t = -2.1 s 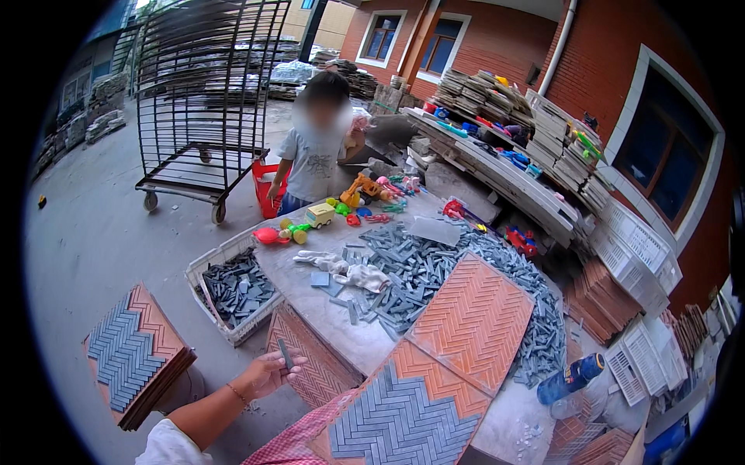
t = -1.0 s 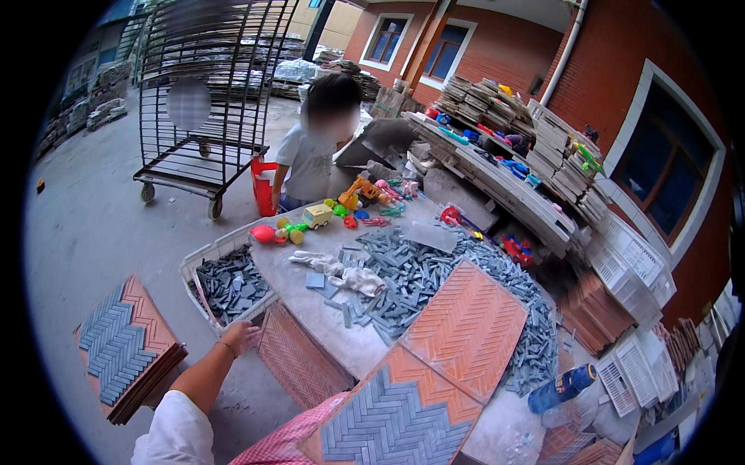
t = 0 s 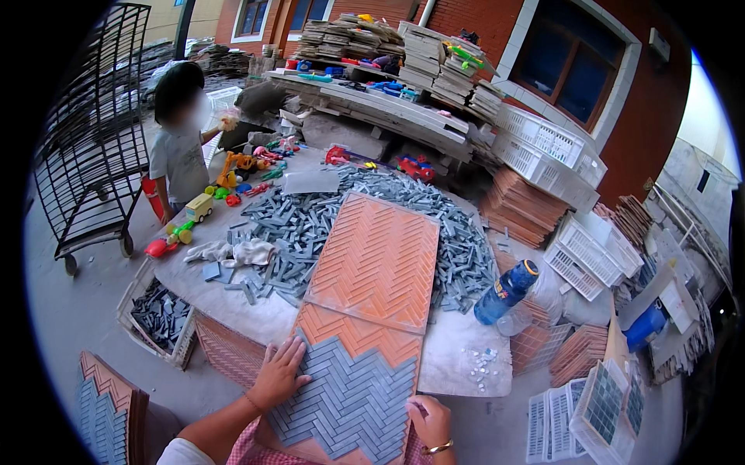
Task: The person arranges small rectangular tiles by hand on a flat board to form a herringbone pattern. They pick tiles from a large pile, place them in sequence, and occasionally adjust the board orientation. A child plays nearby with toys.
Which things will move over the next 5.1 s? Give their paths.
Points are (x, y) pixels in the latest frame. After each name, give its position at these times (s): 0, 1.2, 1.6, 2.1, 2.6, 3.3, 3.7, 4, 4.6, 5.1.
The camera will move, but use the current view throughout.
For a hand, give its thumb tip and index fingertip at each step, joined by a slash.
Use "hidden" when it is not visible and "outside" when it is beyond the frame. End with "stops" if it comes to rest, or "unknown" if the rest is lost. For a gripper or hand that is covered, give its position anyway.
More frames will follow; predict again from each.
orange herringbone board partly filled with grey tiles: (347, 387) (341, 366) (334, 399) (334, 399) (334, 399) (334, 399) (339, 386) (342, 382) (359, 385) (347, 382)
empty orange herringbone board: (375, 262) (383, 261) (395, 260) (524, 271) (514, 288) (505, 279) (413, 274) (400, 263) stops
left hand: (309, 380)/(301, 346) (326, 382)/(315, 349) (305, 362)/(290, 329) (273, 329)/(274, 309) (309, 361)/(318, 343) (271, 327)/(281, 318) (268, 393)/(269, 379) (274, 396)/(273, 377) (272, 388)/(271, 366) (287, 381)/(285, 356)
right hand: (409, 404)/(412, 400) (439, 272)/(435, 270) (462, 308)/(457, 310) (544, 373)/(555, 351) (539, 393)/(535, 380) (540, 384)/(542, 361) (462, 310)/(455, 306) (436, 293)/(434, 292) (395, 341)/(425, 310) (371, 376)/(397, 344)

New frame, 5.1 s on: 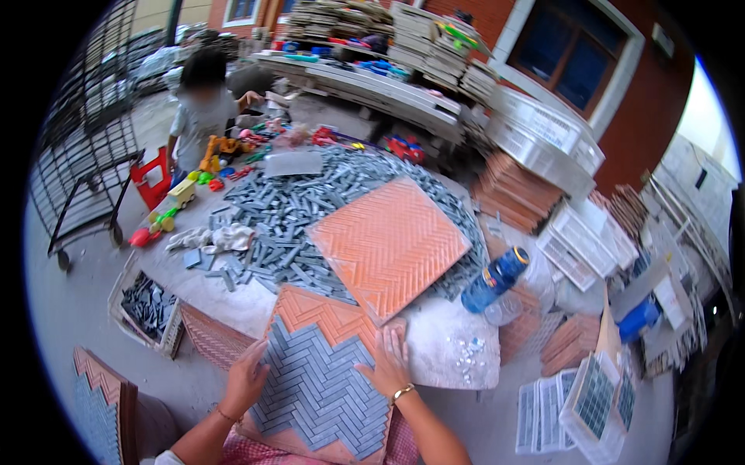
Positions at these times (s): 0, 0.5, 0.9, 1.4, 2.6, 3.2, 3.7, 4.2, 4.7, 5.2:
orange herringbone board partly filled with grey tiles: (320, 375) (245, 349) (200, 302) stops
small grey rectangular tile: hidden hidden hidden (322, 312) (296, 324) hidden hidden hidden hidden hidden
left hand: (268, 370)/(265, 344) (310, 372)/(303, 338) (312, 372)/(305, 341) (310, 374)/(303, 340) (310, 373)/(295, 336) (317, 374)/(304, 338) stops
right hand: (355, 364)/(382, 331) (329, 306)/(333, 297) (316, 282)/(318, 276) (318, 319)/(324, 314) (304, 333)/(302, 325) (327, 277)/(330, 266) (349, 330)/(349, 324) (347, 338)/(350, 325) stops

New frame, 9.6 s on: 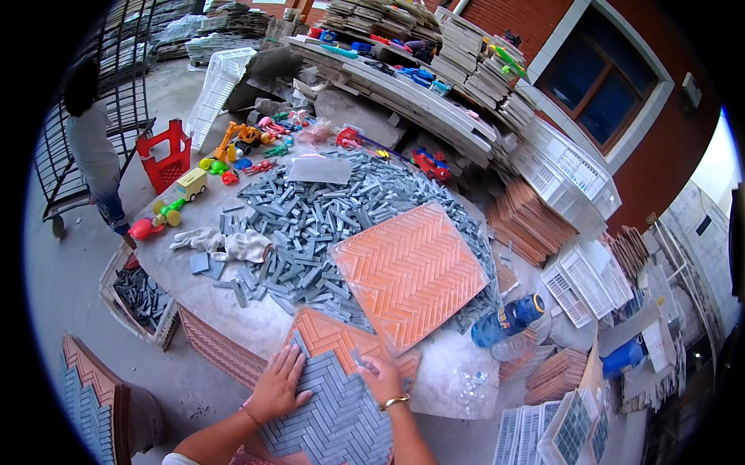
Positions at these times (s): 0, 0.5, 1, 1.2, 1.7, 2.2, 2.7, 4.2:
small grey rectangular tile: (364, 363) (344, 359) stops
small grey rectangular tile: hidden hidden hidden hidden hidden (350, 305) (396, 353) (398, 373)
right hand: (359, 368)/(362, 360) (348, 366)/(352, 361) (345, 372)/(347, 365) (346, 367)/(346, 362) (288, 281)/(307, 281) (347, 318)/(347, 311) (402, 357)/(394, 355) (394, 372)/(396, 365)

